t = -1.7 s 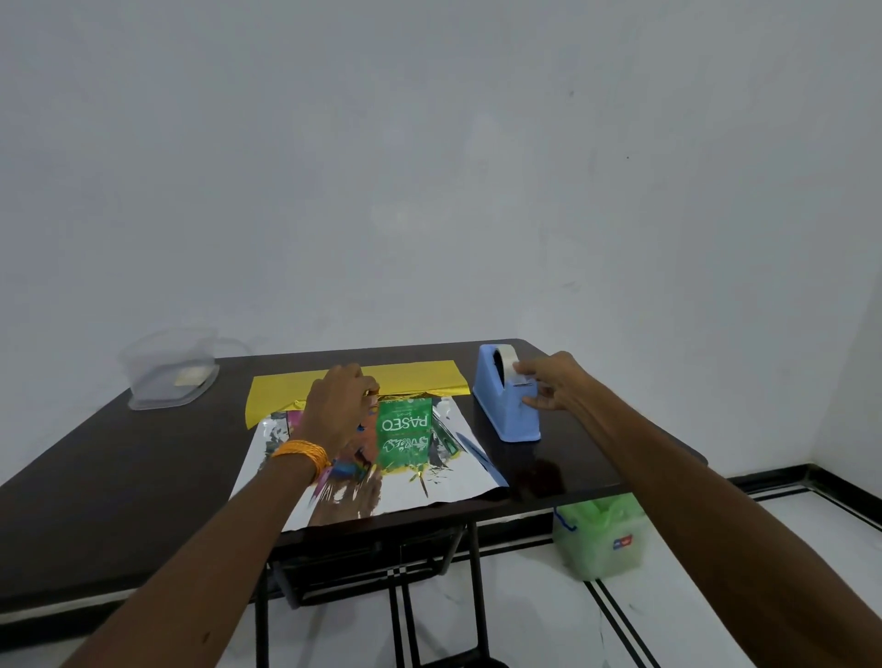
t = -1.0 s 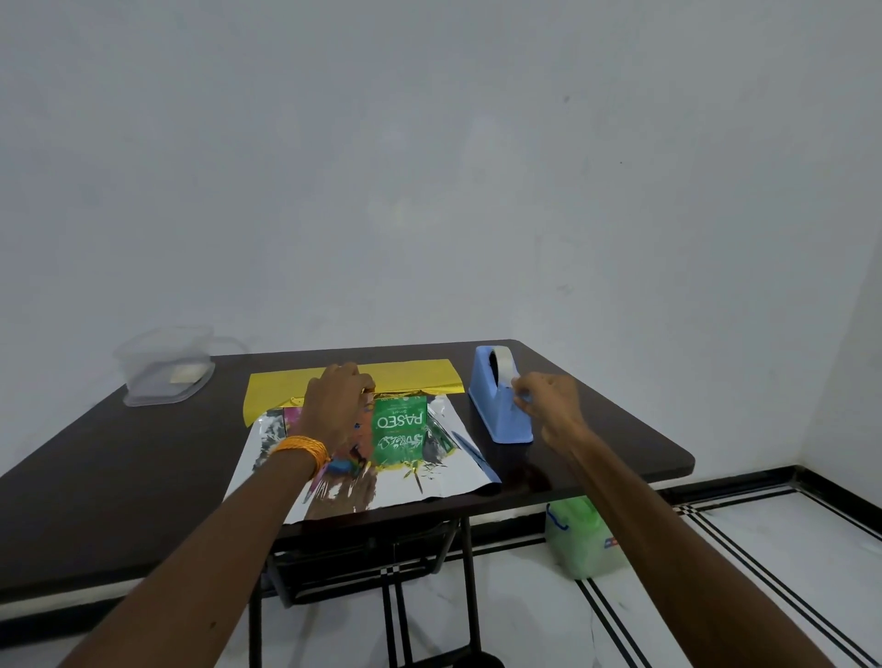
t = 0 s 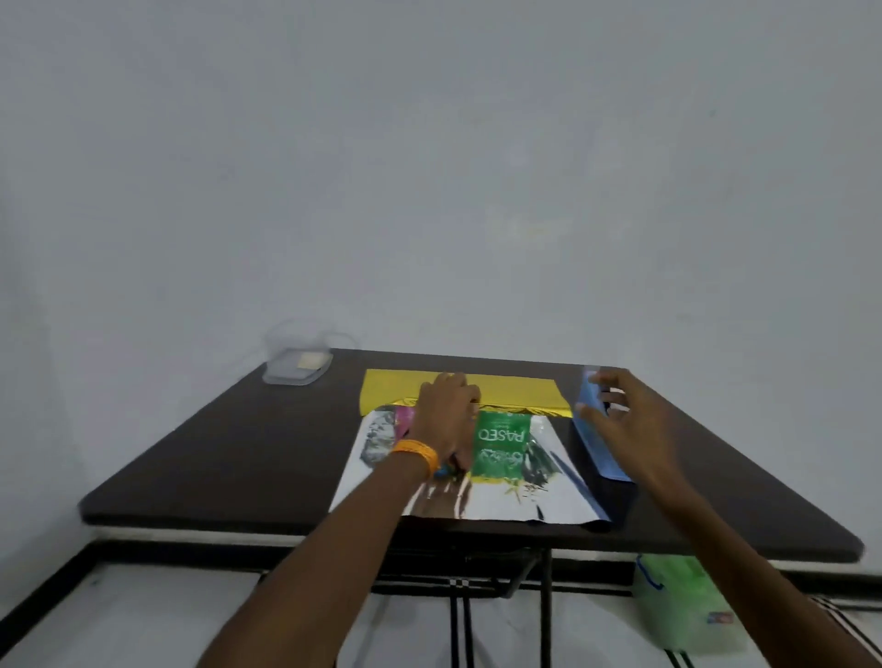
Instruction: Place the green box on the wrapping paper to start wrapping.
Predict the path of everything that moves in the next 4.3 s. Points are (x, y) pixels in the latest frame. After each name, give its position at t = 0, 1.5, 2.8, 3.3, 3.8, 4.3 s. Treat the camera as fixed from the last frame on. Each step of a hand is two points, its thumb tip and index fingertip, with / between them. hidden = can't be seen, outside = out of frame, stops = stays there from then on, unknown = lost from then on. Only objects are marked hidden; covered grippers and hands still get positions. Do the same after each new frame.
green and pink Paseo tissue box: (481, 427) (454, 420) (452, 421) (457, 419) (460, 419) (466, 420)
gold and silver wrapping paper: (485, 394) (462, 384) (467, 385) (466, 385) (470, 383) (490, 384)
piece of clear tape: (579, 406) (471, 408) (466, 410) hidden hidden hidden
left hand: (468, 410)/(478, 397) (439, 399)/(441, 393) (440, 400)/(442, 394) (437, 400)/(440, 398) (454, 391)/(447, 384) (479, 394)/(467, 393)
right hand: (579, 405)/(590, 385) (474, 406)/(475, 408) (471, 408)/(476, 421) (477, 421)/(501, 439) (480, 438)/(501, 444) (482, 441)/(500, 445)

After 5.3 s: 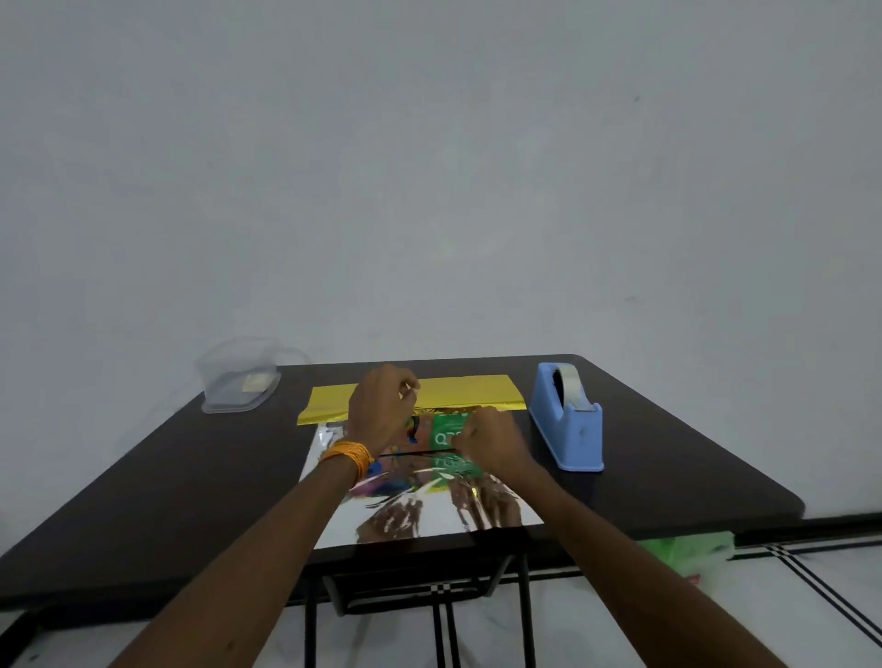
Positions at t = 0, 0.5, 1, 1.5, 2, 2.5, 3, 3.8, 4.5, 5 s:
gold and silver wrapping paper: (430, 395) (430, 395) (430, 395) (430, 395) (430, 395) (355, 395) (352, 397) (356, 397) (355, 398) (367, 399)
piece of clear tape: hidden hidden (572, 386) (577, 415) (574, 436) (460, 415) (456, 418) (469, 410) (469, 413) hidden
left hand: (413, 388)/(416, 390) (582, 434)/(555, 429) (580, 430)/(553, 431) (581, 432)/(550, 434) (532, 426)/(537, 401) (444, 403)/(439, 389) (445, 413)/(441, 397) (444, 412)/(438, 401) (443, 412)/(437, 402) (448, 407)/(443, 394)
right hand: (456, 440)/(478, 451) (577, 395)/(596, 418) (573, 382)/(579, 395) (577, 420)/(584, 432) (574, 436)/(586, 457) (458, 415)/(453, 369) (453, 417)/(446, 374) (463, 407)/(471, 384) (471, 425)/(471, 407) (557, 370)/(559, 378)

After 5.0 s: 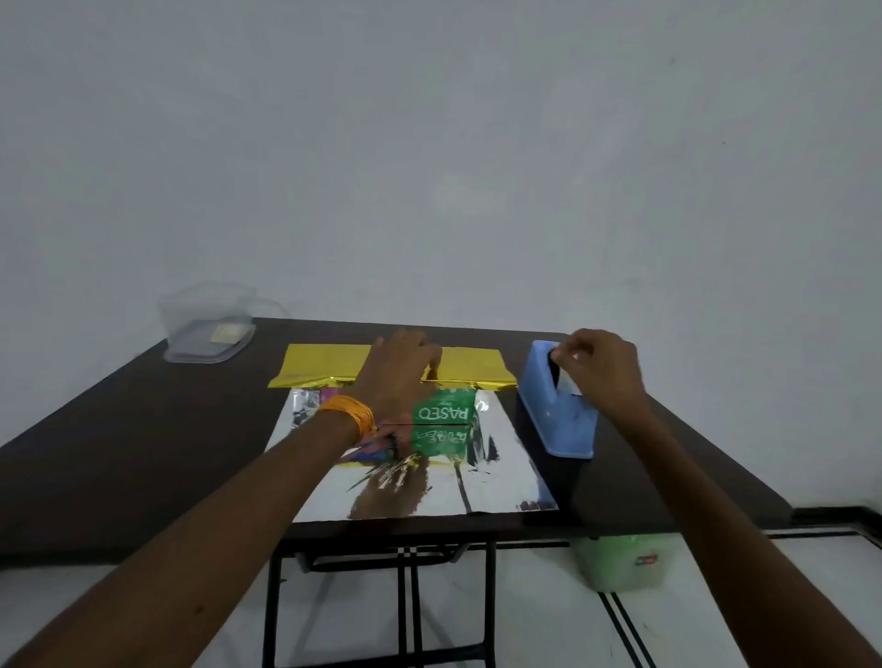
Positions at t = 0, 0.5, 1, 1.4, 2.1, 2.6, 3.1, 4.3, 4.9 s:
green and pink Paseo tissue box: (420, 408) (396, 406) (396, 406) (396, 406) (396, 406) (347, 404) (348, 412) (385, 410) (392, 411)
gold and silver wrapping paper: (351, 366) (399, 369) (399, 369) (399, 369) (399, 369) (406, 366) (403, 366) (423, 368) (431, 365)
piece of clear tape: hidden hidden (575, 377) (574, 407) (453, 428) (341, 402) (340, 389) (345, 381) (349, 384)
left hand: (438, 380)/(434, 366) (578, 418)/(548, 416) (577, 414)/(554, 397) (574, 413)/(553, 399) (386, 359)/(389, 355) (326, 381)/(333, 368) (325, 385)/(332, 369) (321, 383)/(331, 374) (330, 395)/(331, 377)
right hand: (559, 352)/(562, 360) (572, 385)/(580, 395) (578, 373)/(579, 388) (578, 406)/(576, 421) (453, 423)/(446, 394) (335, 398)/(329, 333) (333, 390)/(332, 333) (356, 383)/(353, 372) (366, 400)/(356, 377)

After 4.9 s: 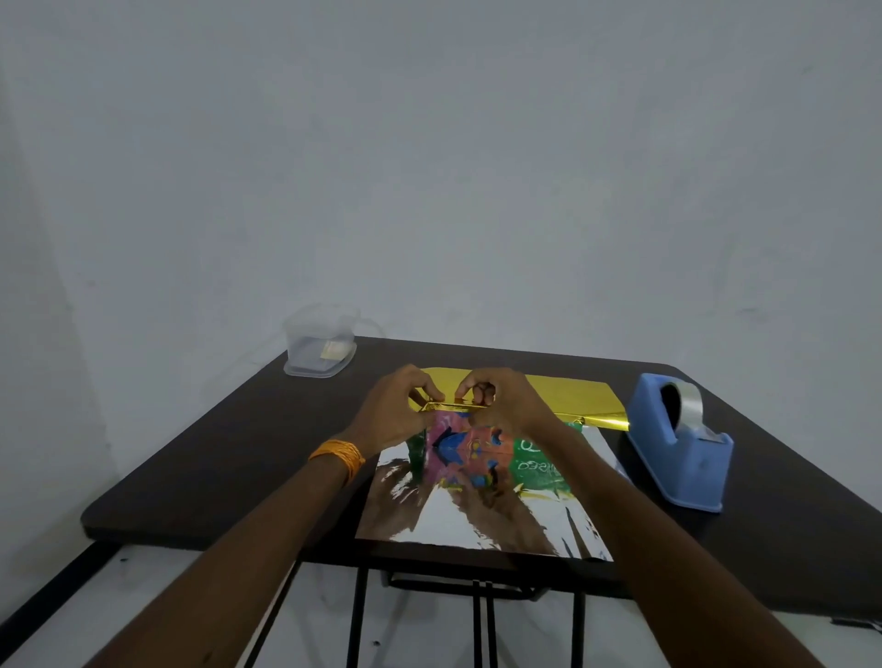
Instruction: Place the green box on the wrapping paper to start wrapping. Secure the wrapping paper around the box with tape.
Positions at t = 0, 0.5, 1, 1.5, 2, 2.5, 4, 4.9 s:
green and pink Paseo tissue box: (493, 438) (495, 441) (497, 435) (491, 431) (426, 477) hidden hidden hidden
gold and silver wrapping paper: (544, 397) (549, 397) (552, 397) (507, 389) (460, 408) (486, 430) (484, 443) (490, 425)
left hand: (436, 418)/(438, 400) (441, 425)/(438, 403) (436, 419)/(439, 389) (485, 363)/(473, 368) (444, 354)/(418, 396) (461, 377)/(459, 422) (401, 397)/(398, 393) (384, 364)/(395, 339)
right hand: (470, 425)/(461, 402) (468, 429)/(462, 403) (473, 413)/(468, 390) (528, 413)/(534, 404) (476, 374)/(500, 403) (453, 407)/(472, 363) (547, 413)/(545, 411) (582, 391)/(582, 383)

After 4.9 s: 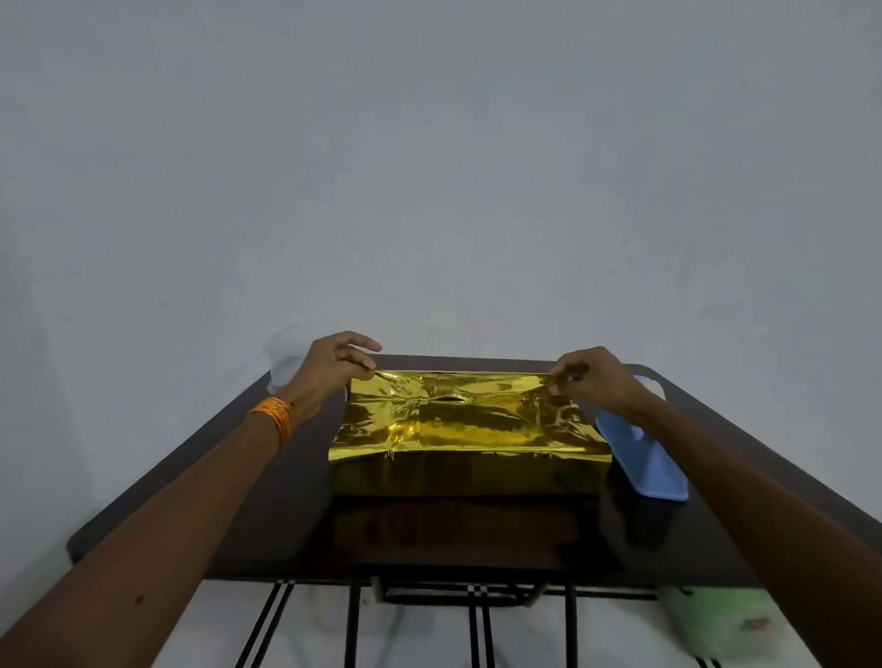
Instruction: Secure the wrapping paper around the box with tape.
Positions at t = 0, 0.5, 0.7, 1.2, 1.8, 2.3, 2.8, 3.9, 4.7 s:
gold and silver wrapping paper: (469, 431) (470, 443) (472, 444) (472, 447) (471, 459) (502, 469) stops
piece of clear tape: hidden hidden hidden hidden hidden hidden hidden (665, 415) (652, 441)
left hand: (365, 378)/(374, 354) (329, 421)/(356, 413) (359, 383)/(375, 375) (466, 467)/(459, 413) (445, 467)/(438, 435) (482, 393)/(478, 425) (655, 435)/(631, 432) (664, 452)/(638, 435) (594, 416)/(600, 398)
right hand: (554, 394)/(554, 386) (596, 419)/(574, 429) (611, 390)/(589, 393) (481, 460)/(477, 423) (486, 459)/(486, 432) (534, 421)/(536, 422) (678, 416)/(694, 445) (667, 414)/(678, 432) (650, 438)/(655, 457)

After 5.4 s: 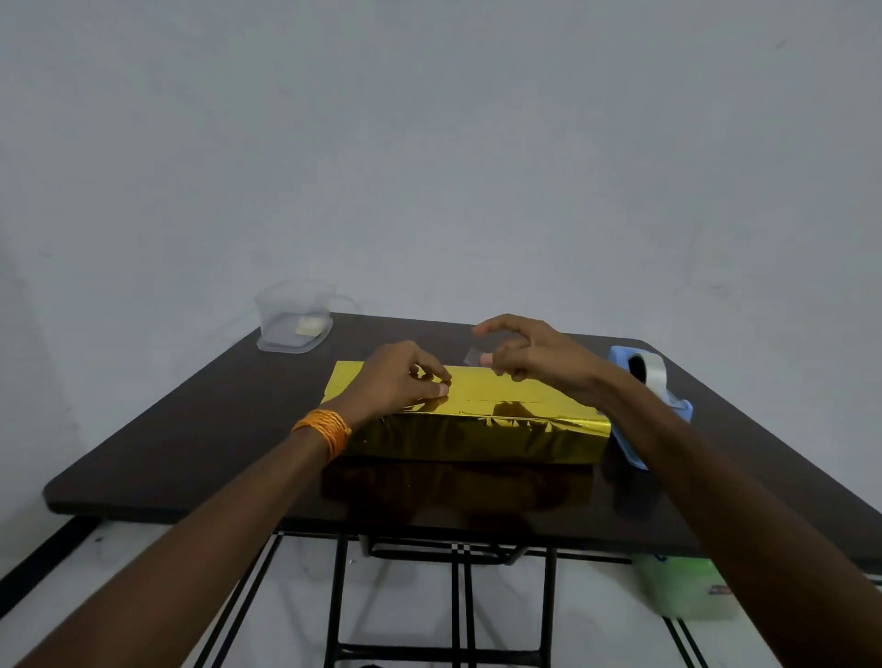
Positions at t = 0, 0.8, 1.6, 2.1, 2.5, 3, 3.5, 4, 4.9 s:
gold and silver wrapping paper: (466, 409) (453, 417) (456, 415) (463, 414) (488, 414) (464, 412) stops
piece of clear tape: (474, 357) (457, 397) (460, 397) hidden hidden hidden hidden hidden hidden
piece of clear tape: hidden hidden hidden hidden hidden hidden (660, 388) (671, 396) (621, 381)
left hand: (446, 383)/(449, 373) (444, 385)/(449, 373) (455, 391)/(448, 379) (456, 394)/(447, 379) (456, 394)/(448, 376) (642, 412)/(624, 396) (662, 423)/(637, 415) (663, 420)/(639, 406) (520, 351)/(522, 345)
right hand: (484, 360)/(476, 334) (457, 396)/(449, 360) (466, 391)/(483, 368) (468, 385)/(496, 386) (550, 378)/(566, 392) (687, 389)/(714, 417) (659, 390)/(664, 399) (671, 397)/(683, 411) (623, 378)/(618, 389)

